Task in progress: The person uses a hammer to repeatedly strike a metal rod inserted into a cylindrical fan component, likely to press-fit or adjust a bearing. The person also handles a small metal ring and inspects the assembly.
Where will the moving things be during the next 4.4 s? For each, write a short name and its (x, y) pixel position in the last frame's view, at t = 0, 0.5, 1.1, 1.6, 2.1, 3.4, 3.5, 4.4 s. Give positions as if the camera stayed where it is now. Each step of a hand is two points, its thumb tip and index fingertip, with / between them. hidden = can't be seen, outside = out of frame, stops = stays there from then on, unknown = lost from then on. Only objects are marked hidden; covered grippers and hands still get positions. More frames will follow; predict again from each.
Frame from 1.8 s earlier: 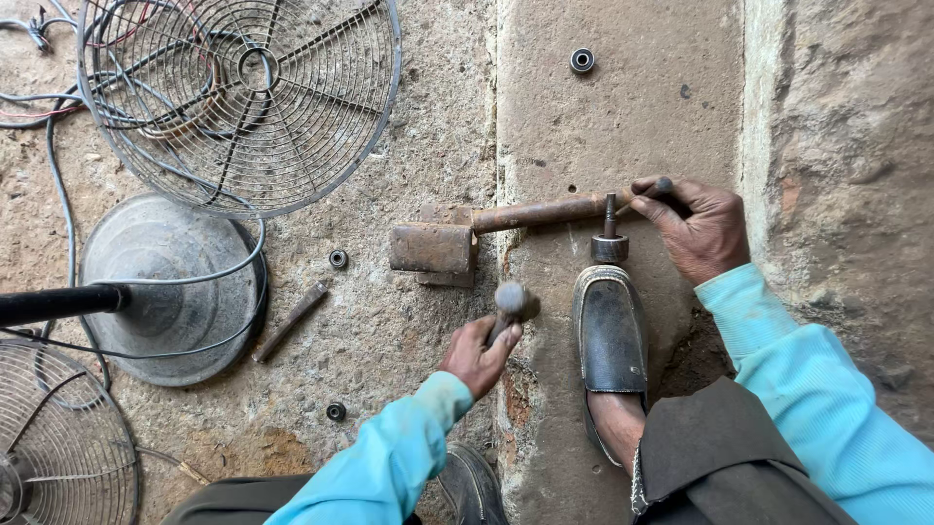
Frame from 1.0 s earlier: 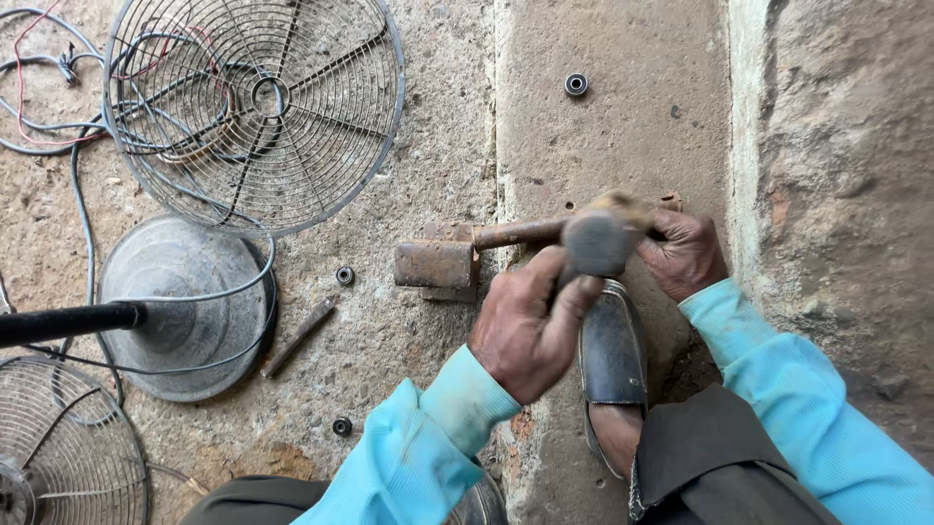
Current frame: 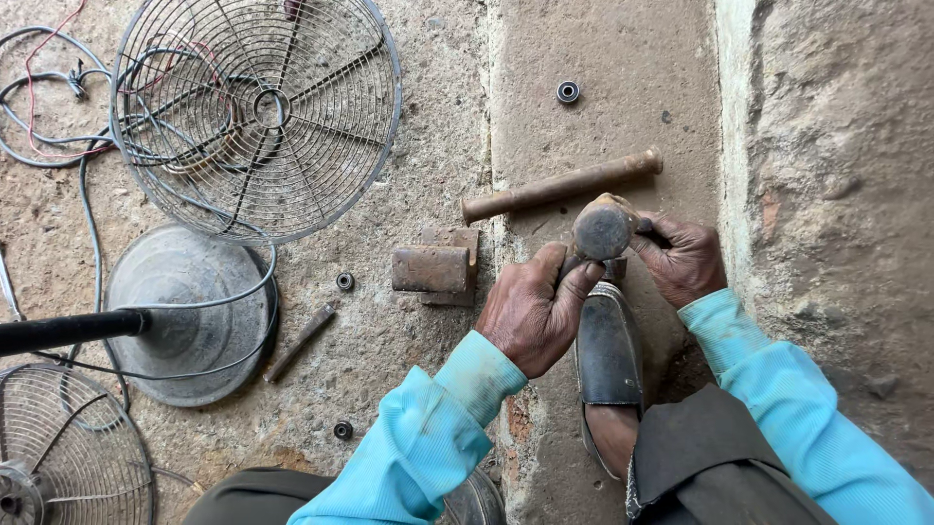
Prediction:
metal hammer: (600, 236) (491, 351) (475, 363) (475, 363) (470, 371) (552, 246) (555, 243) (609, 234)
short metal punch: (644, 227) (663, 250) (646, 255) (643, 259) (667, 228) (624, 216) (621, 217) hidden
rusty metal pipe: (562, 187) (562, 187) (574, 142) (557, 220) stops
left hand: (594, 267)/(571, 275) (486, 363)/(469, 362) (488, 190)/(498, 167) (496, 221)/(513, 202) (448, 374)/(450, 355) (563, 286)/(546, 305) (566, 285)/(551, 301) (611, 262)/(606, 269)
right hand: (628, 237)/(630, 217) (631, 248)/(648, 253) (595, 276)/(633, 267) (593, 275)/(628, 269) (660, 223)/(656, 220) (610, 226)/(610, 209) (610, 228)/(610, 211) (612, 253)/(607, 233)

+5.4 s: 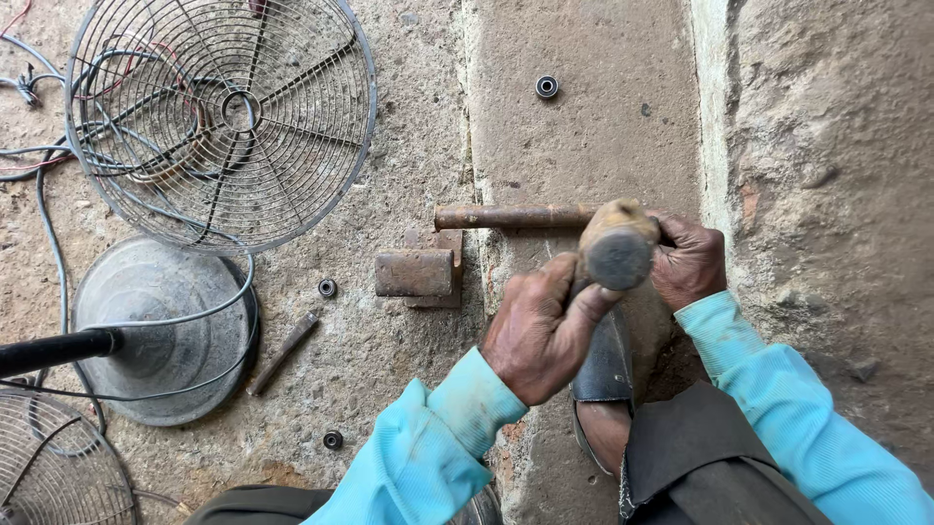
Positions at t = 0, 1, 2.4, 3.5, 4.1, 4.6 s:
metal hammer: (614, 251) (463, 386) (405, 407) (364, 428) stops
short metal punch: hidden (643, 260) (632, 292) (571, 290) (560, 378) (454, 504)
fan rotor with shaft: hidden (609, 268) (609, 266) (432, 396) outside outside
left hand: (610, 286)/(608, 286) (444, 399)/(446, 392) (520, 341)/(517, 320) (448, 437)/(425, 340) outside outside
right hand: (628, 235)/(634, 215) (590, 267)/(631, 262) (587, 294)/(615, 293) (536, 325)/(514, 288) (515, 404)/(459, 355) (412, 494)/(314, 480)

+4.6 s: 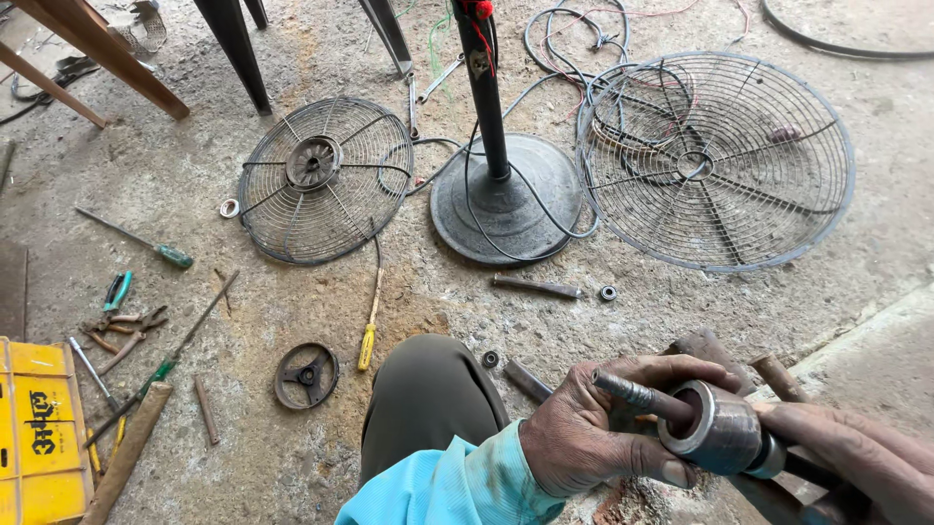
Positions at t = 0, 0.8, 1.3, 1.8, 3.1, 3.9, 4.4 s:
short metal punch: (826, 509) (787, 441) (763, 399) (776, 427) (804, 448) (829, 414) (806, 422)
fan rotor with shaft: (712, 427) (694, 311) (654, 355) (672, 387) (698, 388) (711, 400) (706, 431)
left hand: (677, 484)/(704, 404) (675, 349)/(687, 305) (576, 316)/(595, 284) (586, 359)/(595, 325) (605, 356)/(620, 334) (613, 395)/(627, 359) (605, 426)/(625, 400)
right hand: (728, 464)/(740, 382) (766, 343)/(748, 285) (680, 406)/(695, 342) (698, 439)/(701, 374) (736, 439)/(751, 373) (770, 433)/(762, 396) (774, 434)/(750, 426)

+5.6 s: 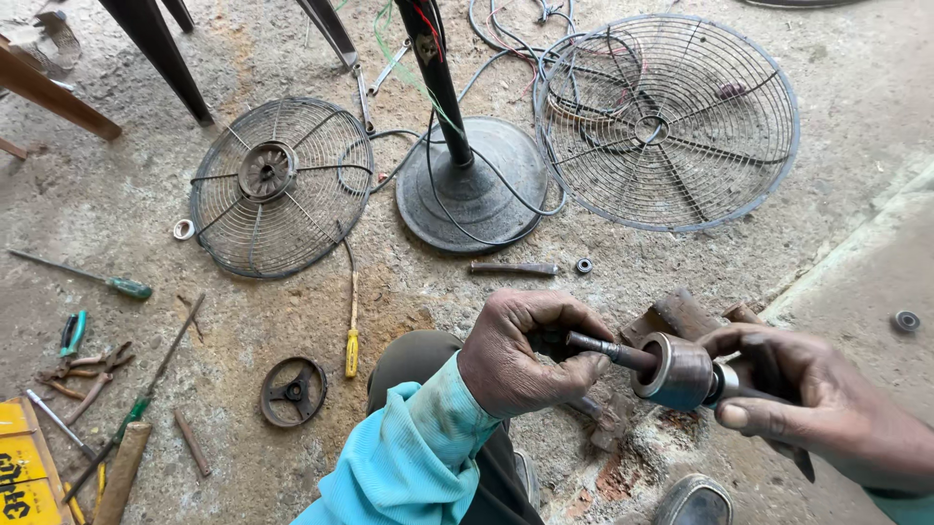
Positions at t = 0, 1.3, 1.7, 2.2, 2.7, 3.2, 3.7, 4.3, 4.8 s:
short metal punch: (776, 391) (769, 385) (766, 379) (737, 377) (733, 389) (741, 391) (746, 386) (762, 375) (764, 377)
fan rotor with shaft: (677, 372) (672, 370) (667, 369) (660, 372) (664, 365) (656, 375) (659, 372) (660, 360) (660, 359)
left hand: (596, 363)/(611, 346) (587, 331)/(589, 342) (588, 319)/(556, 365) (581, 309)/(566, 353) (574, 307)/(592, 294) (577, 312)/(589, 301) (576, 310)/(608, 275) (575, 317)/(584, 276) (569, 310)/(583, 260)
right hand: (724, 410)/(722, 370) (721, 410)/(713, 369) (714, 409)/(714, 378) (713, 383)/(699, 388) (717, 386)/(688, 385) (680, 427)/(675, 384) (674, 428)/(685, 380) (678, 414)/(688, 363) (675, 406)/(695, 362)

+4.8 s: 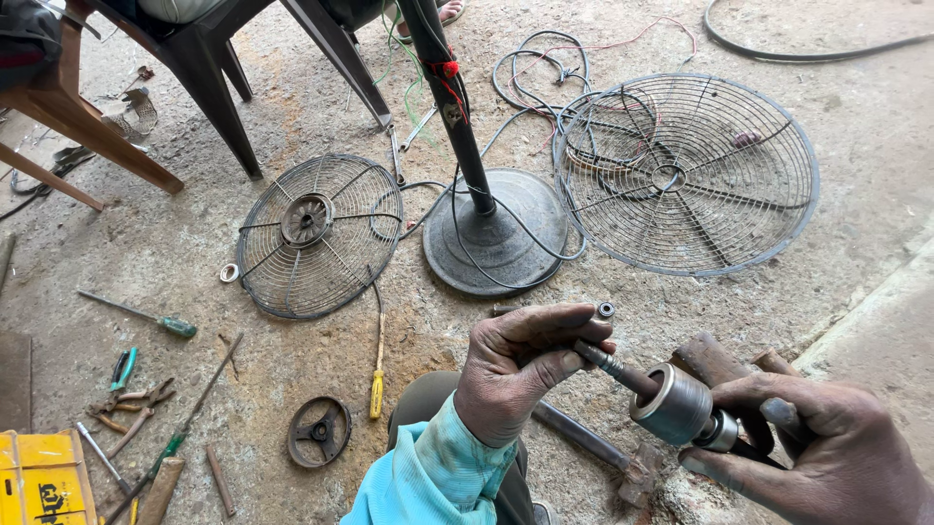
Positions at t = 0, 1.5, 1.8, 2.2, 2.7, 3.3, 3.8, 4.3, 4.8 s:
short metal punch: (784, 423) (789, 415) (785, 415) (786, 414) (780, 413) (784, 420) (783, 417) (781, 419) (855, 458)
fan rotor with shaft: (673, 404) (674, 391) (674, 390) (675, 390) (672, 391) (672, 394) (675, 389) (674, 393) (743, 417)
left hand: (578, 356)/(588, 308) (584, 350)/(595, 324) (584, 352)/(598, 317) (581, 352)/(590, 314) (578, 350)/(586, 319) (580, 350)/(591, 335) (581, 360)/(589, 325) (584, 359)/(588, 329) (676, 350)/(652, 363)
right hand: (696, 455)/(712, 409) (702, 440)/(710, 382) (707, 441)/(724, 387) (709, 438)/(723, 385) (705, 436)/(714, 385) (710, 437)/(723, 384) (711, 435)/(718, 382) (710, 441)/(719, 388) (769, 472)/(784, 418)

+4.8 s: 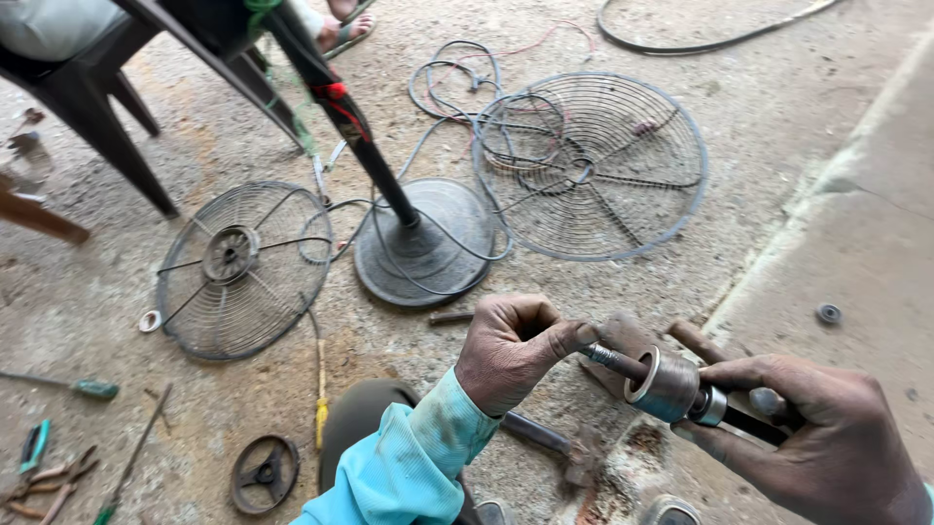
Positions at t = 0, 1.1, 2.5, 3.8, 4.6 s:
short metal punch: (769, 404) (754, 515) (854, 476) (755, 473) (745, 471)
fan rotor with shaft: (664, 384) (734, 453) (742, 420) (725, 430) (718, 427)
rusty metal pipe: (708, 349) (708, 349) (799, 339) (744, 382) (744, 382)
left hand: (590, 332)/(575, 346) (744, 458)/(722, 465) (758, 439)/(722, 414) (724, 428)/(711, 409) (598, 410)/(594, 406)
right hand: (699, 430)/(706, 377) (718, 477)/(730, 483) (822, 443)/(842, 441) (708, 450)/(738, 460) (700, 451)/(730, 471)

